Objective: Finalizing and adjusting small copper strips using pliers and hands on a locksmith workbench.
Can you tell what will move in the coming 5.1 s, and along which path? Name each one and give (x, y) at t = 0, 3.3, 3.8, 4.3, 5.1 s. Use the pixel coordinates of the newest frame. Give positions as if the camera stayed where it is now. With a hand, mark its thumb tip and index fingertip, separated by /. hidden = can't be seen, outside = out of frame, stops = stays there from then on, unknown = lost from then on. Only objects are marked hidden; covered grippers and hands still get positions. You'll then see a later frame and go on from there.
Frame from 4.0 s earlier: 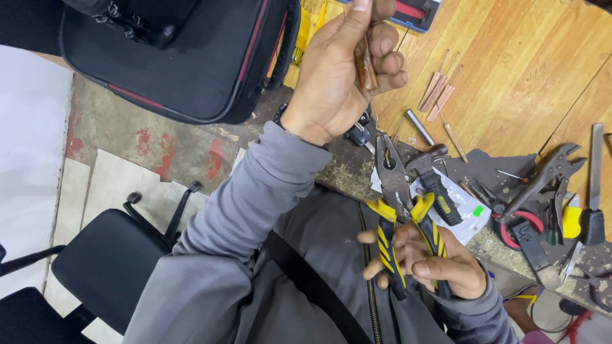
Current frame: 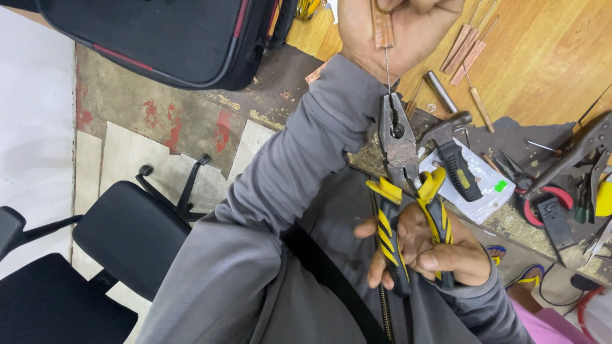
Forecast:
copper-handled wire pick: hidden hidden hidden (391, 16) outside
right hand: (422, 263)/(401, 235) (418, 260)/(397, 242) (411, 246)/(412, 237) (418, 252)/(396, 228) (423, 261)/(393, 229)

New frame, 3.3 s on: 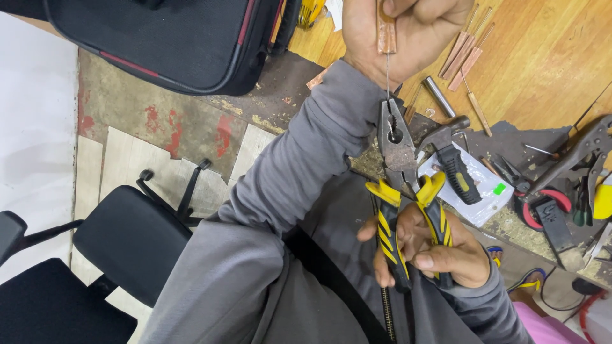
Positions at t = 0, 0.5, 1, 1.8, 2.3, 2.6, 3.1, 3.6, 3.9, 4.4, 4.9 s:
yellow and black pliers: (404, 183) (401, 179) (403, 177) (404, 182) (537, 68) (534, 59) (530, 62) stops
copper-handled wire pick: hidden hidden (391, 25) (378, 8) (387, 23) (372, 18) (441, 99) (485, 147) (512, 181) (594, 194) (598, 199)
right hand: (419, 261)/(398, 244) (412, 247)/(413, 238) (419, 253)/(397, 229) (425, 261)/(394, 230) (496, 106)/(529, 92) (492, 94)/(533, 83) (433, 137)/(419, 112) (468, 134)/(457, 126) (468, 152)/(468, 143) (520, 172)/(495, 164) (511, 181)/(484, 175)

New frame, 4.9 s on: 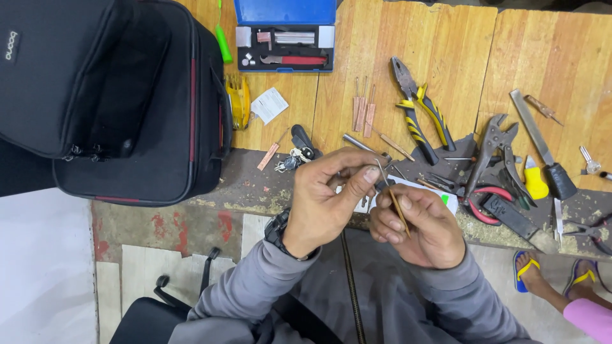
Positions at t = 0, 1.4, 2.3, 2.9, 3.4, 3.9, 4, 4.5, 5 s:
copper-handled wire pick: (398, 208) (358, 171) (320, 137) (296, 115) stops
copper-handled wire pick: (269, 157) (269, 157) (271, 155) (273, 154) (309, 182) (320, 196) (321, 196) (319, 198) (319, 203)
copper-handled wire pick: (334, 173) (334, 173) (334, 173) (337, 176) (309, 187) (309, 193) (307, 192) (303, 195) (306, 198)
left hand: (373, 169)/(380, 160) (315, 170)/(321, 162) (308, 107)/(305, 108) (273, 162)/(269, 155) (313, 184)/(312, 171) (323, 190)/(323, 181) (322, 191)/(323, 182) (320, 190)/(323, 182) (320, 193)/(328, 187)
right hand: (401, 201)/(381, 203) (370, 176)/(361, 177) (392, 143)/(393, 134) (345, 169)/(352, 164) (323, 176)/(323, 170) (332, 183)/(332, 174) (333, 184)/(333, 176) (335, 185)/(340, 176) (329, 191)/(337, 182)

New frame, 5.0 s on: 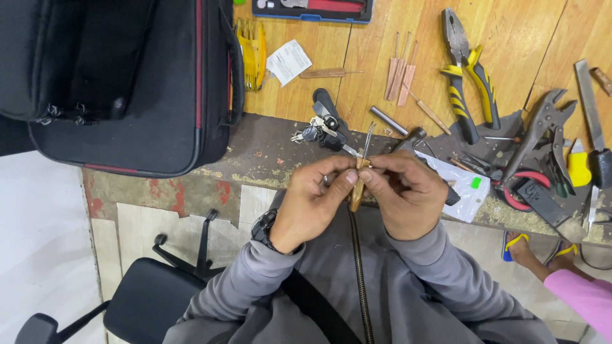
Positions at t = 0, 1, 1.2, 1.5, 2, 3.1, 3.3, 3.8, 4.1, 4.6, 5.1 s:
copper-handled wire pick: (357, 185) (355, 163) (355, 164) (358, 169) (365, 169) (362, 169) (359, 171) (357, 171) (357, 171) (357, 169) (350, 163)
copper-handled wire pick: (360, 187) (360, 163) (360, 163) (362, 169) (368, 170) (365, 170) (363, 171) (361, 171) (361, 172) (361, 169) (354, 163)
left hand: (355, 172)/(364, 165) (341, 164)/(366, 165) (351, 169)/(366, 158) (359, 175)/(367, 152) (362, 177)/(371, 151) (359, 177)/(368, 150) (360, 177)/(368, 151) (363, 178)/(370, 154) (362, 177)/(370, 154) (362, 173)/(370, 151) (352, 170)/(359, 155)
right hand: (364, 169)/(375, 160) (354, 166)/(363, 155) (357, 165)/(366, 156) (378, 161)/(377, 156) (383, 155)/(378, 164) (382, 156)/(378, 165) (380, 155)/(377, 163) (381, 154)/(378, 161) (379, 153)/(375, 162) (377, 151)/(372, 159) (366, 149)/(362, 151)

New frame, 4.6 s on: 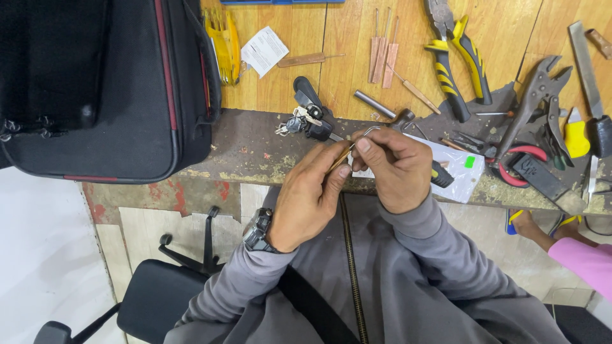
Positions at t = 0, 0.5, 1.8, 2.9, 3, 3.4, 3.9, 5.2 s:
copper-handled wire pick: (339, 160) (333, 154) (347, 145) (337, 97) (345, 88) (354, 67) (376, 112) (342, 116)
copper-handled wire pick: (341, 161) (337, 154) (387, 180) (412, 115) (404, 101) (405, 74) (405, 74) (365, 137)
left hand: (346, 163)/(353, 139) (337, 160)/(345, 144) (368, 133)/(379, 122) (331, 101)/(341, 93) (344, 94)/(348, 89) (354, 73)/(356, 69) (386, 122)/(388, 105) (350, 121)/(348, 105)
right hand: (361, 139)/(358, 147) (351, 136)/(348, 139) (397, 162)/(394, 157) (416, 87)/(419, 81) (408, 76)/(410, 71) (408, 60)/(414, 51) (389, 104)/(391, 93) (370, 128)/(370, 121)

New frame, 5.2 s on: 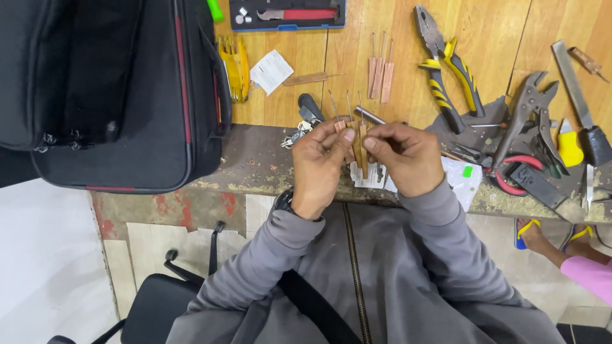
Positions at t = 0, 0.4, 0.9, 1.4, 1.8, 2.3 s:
copper-handled wire pick: (341, 129) (353, 142) (318, 144) hidden hidden hidden
copper-handled wire pick: (363, 148) (372, 140) (397, 103) stops
left hand: (349, 133)/(347, 119) (343, 131)/(343, 120) (313, 138)/(319, 123) (309, 142)/(322, 134) (243, 180)/(254, 171) (260, 143)/(267, 124)
right hand: (368, 139)/(367, 133) (375, 127)/(376, 123) (420, 107)/(424, 100) (353, 156)/(353, 153) (320, 151)/(331, 167) (304, 159)/(302, 155)

